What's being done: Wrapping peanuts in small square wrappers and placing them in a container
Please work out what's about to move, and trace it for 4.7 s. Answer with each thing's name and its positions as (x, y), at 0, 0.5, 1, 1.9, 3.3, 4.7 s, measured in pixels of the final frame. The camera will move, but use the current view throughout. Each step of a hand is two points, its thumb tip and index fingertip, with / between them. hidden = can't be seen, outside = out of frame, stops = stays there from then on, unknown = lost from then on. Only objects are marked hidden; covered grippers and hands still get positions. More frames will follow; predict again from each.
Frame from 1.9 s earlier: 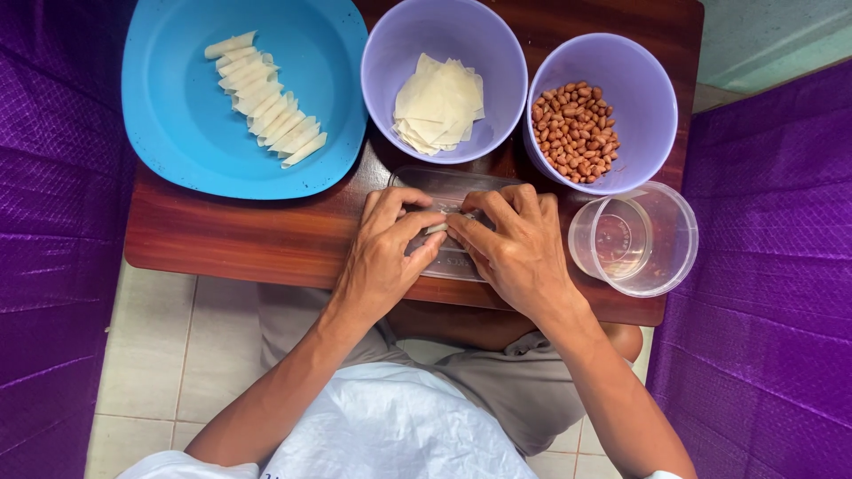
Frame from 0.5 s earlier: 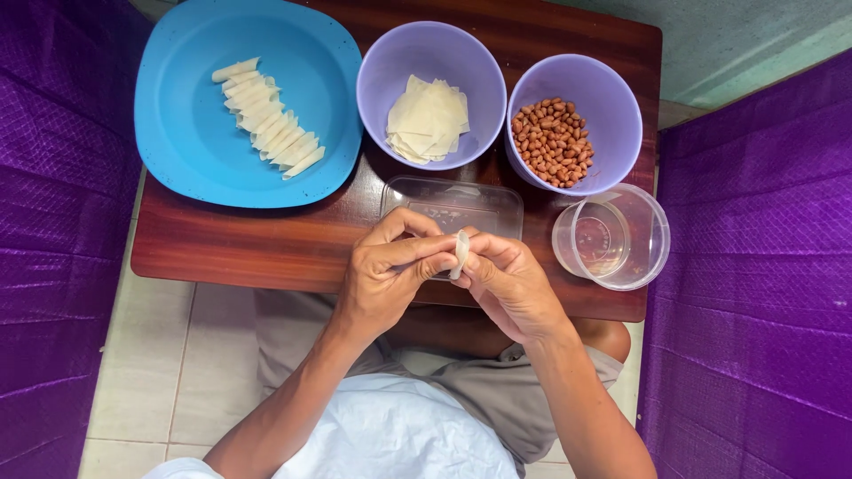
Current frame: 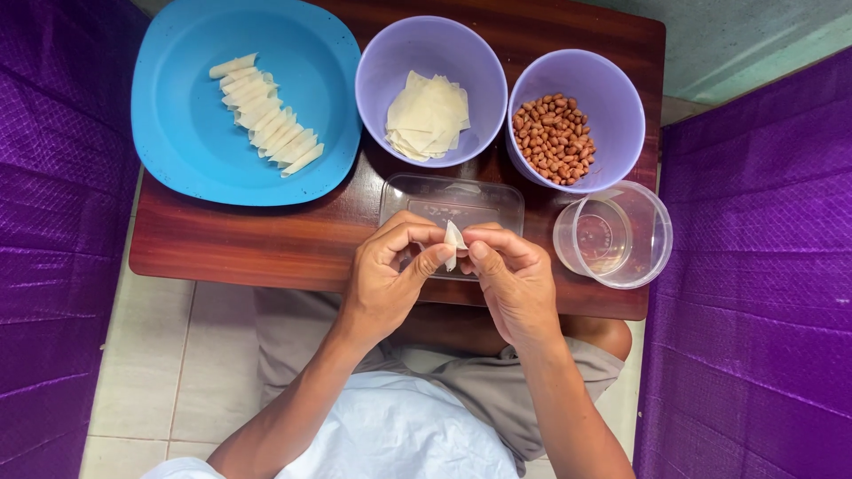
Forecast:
rolled white wrapper with peanut filling: (453, 245) (457, 249) (460, 250) (468, 256) (457, 283) (234, 82)
left hand: (453, 245)/(454, 239) (459, 250)/(459, 247) (459, 250)/(461, 249) (471, 258)/(471, 254) (468, 279)/(469, 269) (151, 67)/(162, 50)
right hand: (472, 245)/(462, 235) (468, 247)/(472, 245) (482, 251)/(471, 240) (479, 253)/(478, 248) (458, 286)/(456, 286) (238, 81)/(251, 86)

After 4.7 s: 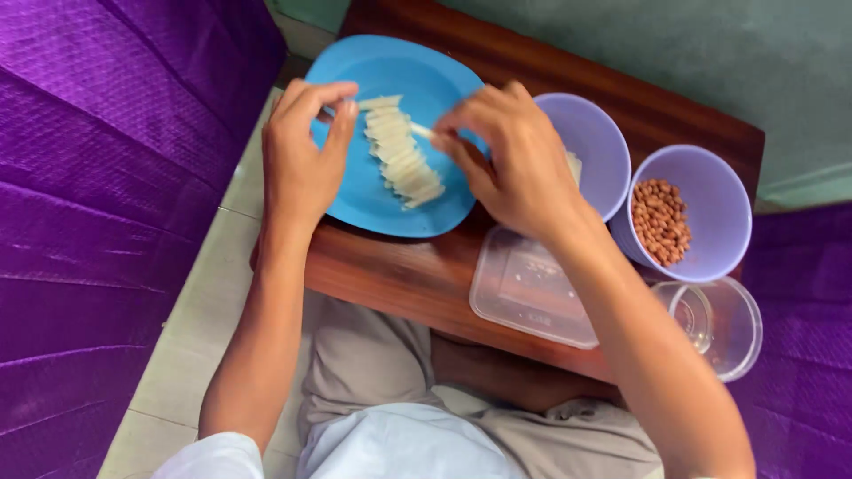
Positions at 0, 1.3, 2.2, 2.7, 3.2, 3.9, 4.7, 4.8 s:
rolled white wrapper with peanut filling: (423, 132) (374, 94) stops
small square white wrapper: hidden hidden hidden hidden (577, 170) (571, 297) stops
left hand: (345, 103)/(356, 89) (363, 101)/(366, 70) (415, 87)/(424, 66) (561, 113)/(574, 91) (540, 151)/(554, 127) (568, 277)/(567, 307) (555, 275)/(571, 276) (556, 279)/(567, 271)
right hand: (432, 134)/(436, 138) (396, 84)/(372, 93) (542, 97)/(529, 89) (544, 178)/(549, 183) (559, 170)/(567, 167) (595, 297)/(576, 293) (605, 301)/(599, 288) (605, 302)/(603, 287)

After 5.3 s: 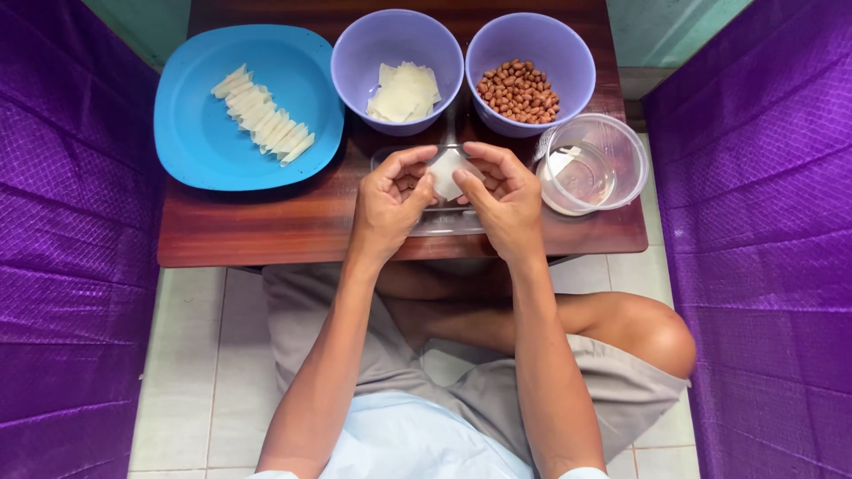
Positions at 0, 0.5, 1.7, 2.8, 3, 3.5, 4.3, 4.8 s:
left hand: (433, 178)/(434, 147) (431, 180)/(426, 146) (442, 169)/(441, 161) stops

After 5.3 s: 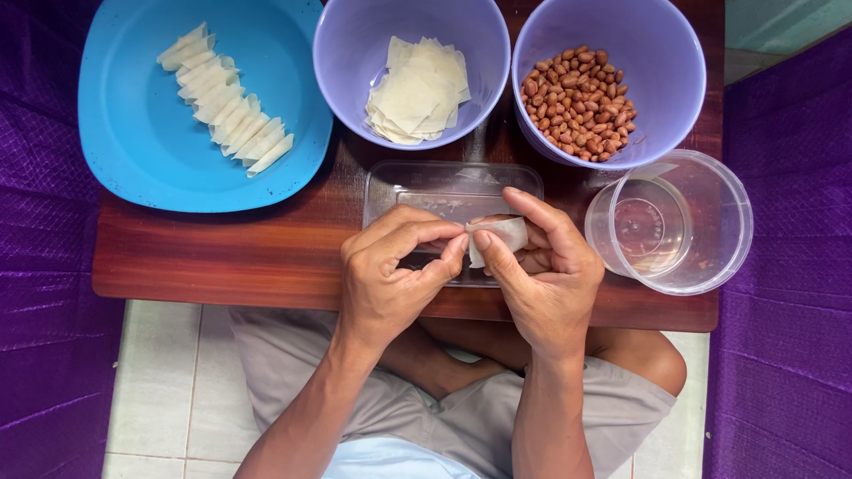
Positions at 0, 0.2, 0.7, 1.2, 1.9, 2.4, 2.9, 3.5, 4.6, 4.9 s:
small square white wrapper: (497, 238) (493, 240) (489, 242) (490, 242) (488, 245) (487, 248) (491, 250) (483, 251) stops
left hand: (464, 233)/(462, 230) (465, 232)/(464, 228) (462, 229)/(457, 231) (459, 230)/(454, 235) (458, 233)/(455, 237) (457, 235)/(452, 240) (462, 236)/(459, 236) (453, 238)/(448, 242) (463, 242)/(455, 247) (459, 247)/(451, 252)
right hand: (479, 233)/(506, 190) (475, 236)/(502, 190) (471, 237)/(499, 190) (475, 236)/(502, 189) (469, 243)/(494, 196) (471, 243)/(496, 196) (475, 244)/(500, 197) (467, 245)/(488, 198) (465, 252)/(489, 203) (465, 253)/(489, 204)

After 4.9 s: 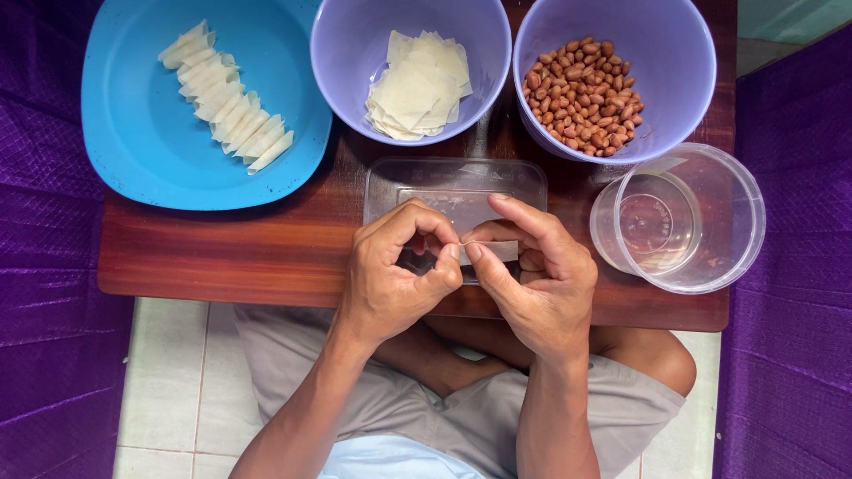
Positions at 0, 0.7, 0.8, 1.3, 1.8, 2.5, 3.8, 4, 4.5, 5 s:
small square white wrapper: (487, 251) (490, 251) (491, 252) (490, 249) (484, 233) (466, 236) (460, 234) (454, 222) (455, 228) (452, 243)
left hand: (461, 243)/(453, 247) (458, 245)/(456, 240) (471, 255)/(458, 244) (462, 237)/(461, 243) (455, 210)/(459, 226) (460, 274)/(450, 261) (435, 259)/(441, 248) (446, 262)/(456, 249) (437, 247)/(446, 220) (432, 279)/(441, 241)
right hand: (467, 249)/(492, 199) (473, 249)/(497, 200) (472, 248)/(496, 201) (472, 244)/(496, 198) (496, 230)/(511, 188) (516, 239)/(509, 211) (510, 248)/(504, 225) (512, 243)/(505, 220) (469, 253)/(465, 242) (463, 268)/(459, 263)

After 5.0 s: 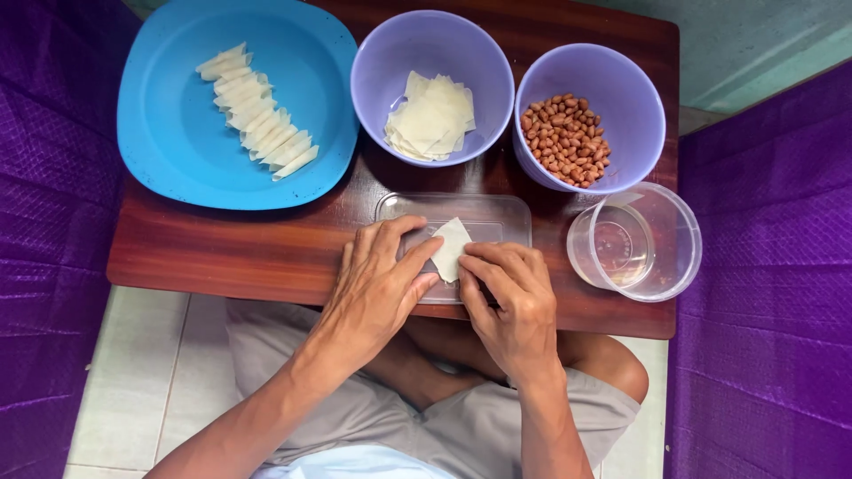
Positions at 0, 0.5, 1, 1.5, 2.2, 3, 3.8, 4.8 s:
left hand: (431, 278)/(441, 245) (518, 144)/(533, 143) (508, 113)/(535, 103) (518, 107)/(549, 91) (537, 120)/(556, 97) (540, 121)/(556, 97) (539, 123)/(556, 97) (442, 279)/(445, 272)
right hand: (462, 267)/(459, 262) (594, 155)/(574, 126) (575, 125)/(560, 113) (641, 108)/(619, 97) (559, 139)/(557, 136) (636, 86)/(623, 83) (618, 110)/(598, 115) (461, 270)/(456, 267)

